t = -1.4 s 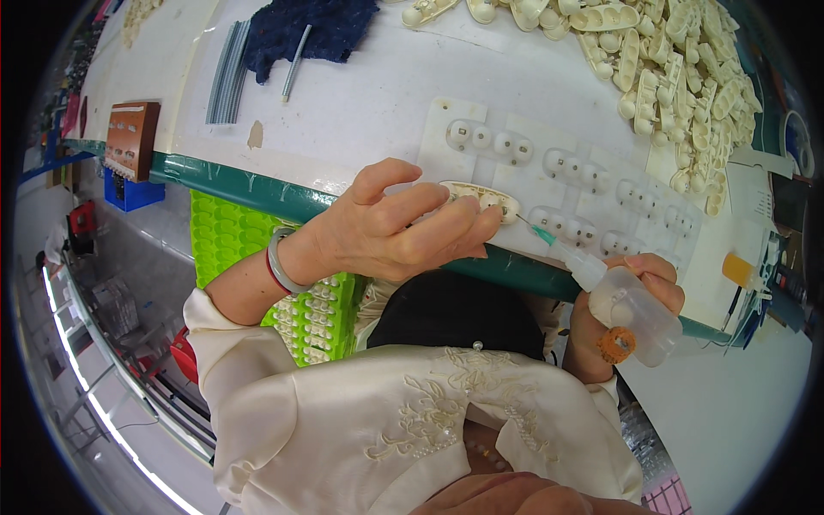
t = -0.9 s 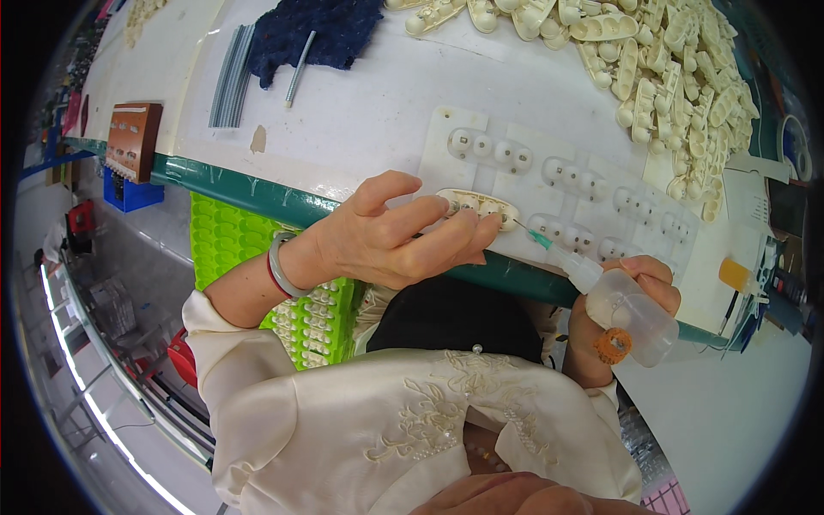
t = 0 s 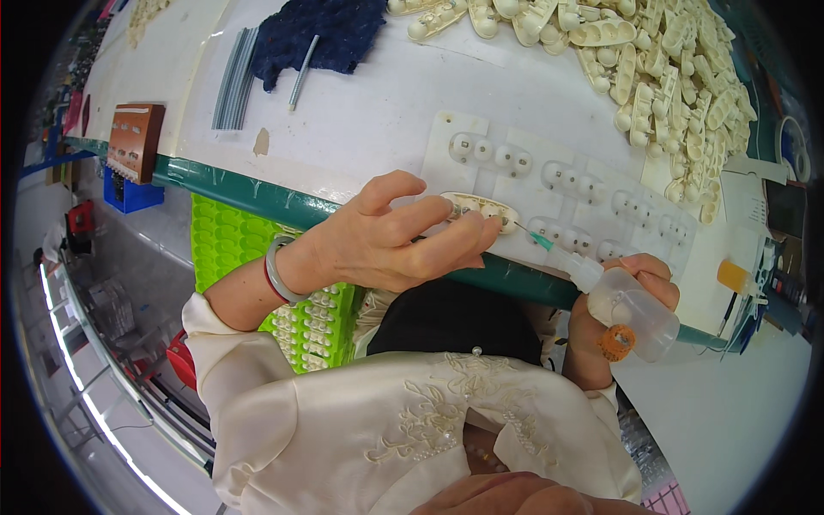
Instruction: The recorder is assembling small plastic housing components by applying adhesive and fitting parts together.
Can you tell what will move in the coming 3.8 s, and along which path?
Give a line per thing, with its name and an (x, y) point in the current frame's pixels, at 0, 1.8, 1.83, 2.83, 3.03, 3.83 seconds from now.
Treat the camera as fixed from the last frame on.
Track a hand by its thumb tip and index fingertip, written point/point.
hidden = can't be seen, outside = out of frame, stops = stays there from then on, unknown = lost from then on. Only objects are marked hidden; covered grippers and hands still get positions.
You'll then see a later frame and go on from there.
clear glue bottle with green needle tip: hidden (633, 307) (632, 307) (623, 294) (622, 293) (686, 312)

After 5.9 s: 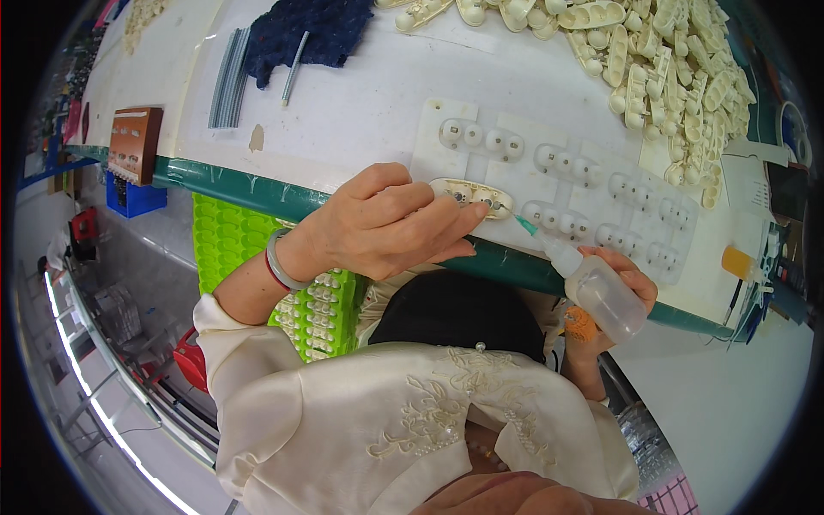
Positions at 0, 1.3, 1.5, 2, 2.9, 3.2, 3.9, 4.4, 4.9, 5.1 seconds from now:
clear glue bottle with green needle tip: (603, 295) (734, 254) (727, 216) (745, 218) (736, 215) stops
squeeze bottle of amber liquid: (739, 263) (739, 263) (739, 263) (739, 263) (739, 263) (739, 263) (739, 263) (739, 264) (722, 307) (701, 276)
left hand: (456, 239)/(476, 211) (440, 228)/(461, 201) (452, 228)/(476, 204) (462, 233)/(485, 209) (468, 238)/(490, 206) (468, 239)/(491, 207) (449, 228)/(473, 203) (464, 224)/(489, 203) (453, 240)/(468, 210) (452, 226)/(447, 169)
right hand: (574, 301)/(623, 276) (726, 261)/(745, 254) (736, 233)/(753, 235) (734, 223)/(742, 215) (552, 289)/(574, 269) (511, 277)/(527, 261) (626, 295)/(648, 298) (733, 262)/(739, 258) (730, 332)/(732, 274) (712, 303)/(711, 253)

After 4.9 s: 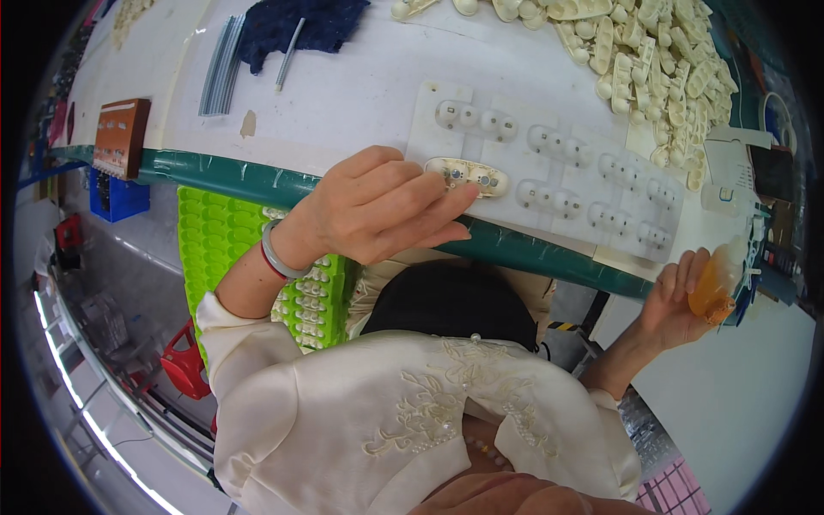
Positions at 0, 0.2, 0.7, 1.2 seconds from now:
squeeze bottle of amber liquid: (715, 283) (692, 252) (573, 281) (569, 274)
left hand: (450, 224)/(467, 192) (450, 209)/(447, 150) (397, 114)/(373, 71) (399, 111)/(390, 71)
right hand: (723, 308)/(721, 253) (705, 278)/(700, 232) (544, 277)/(591, 259) (535, 268)/(584, 248)

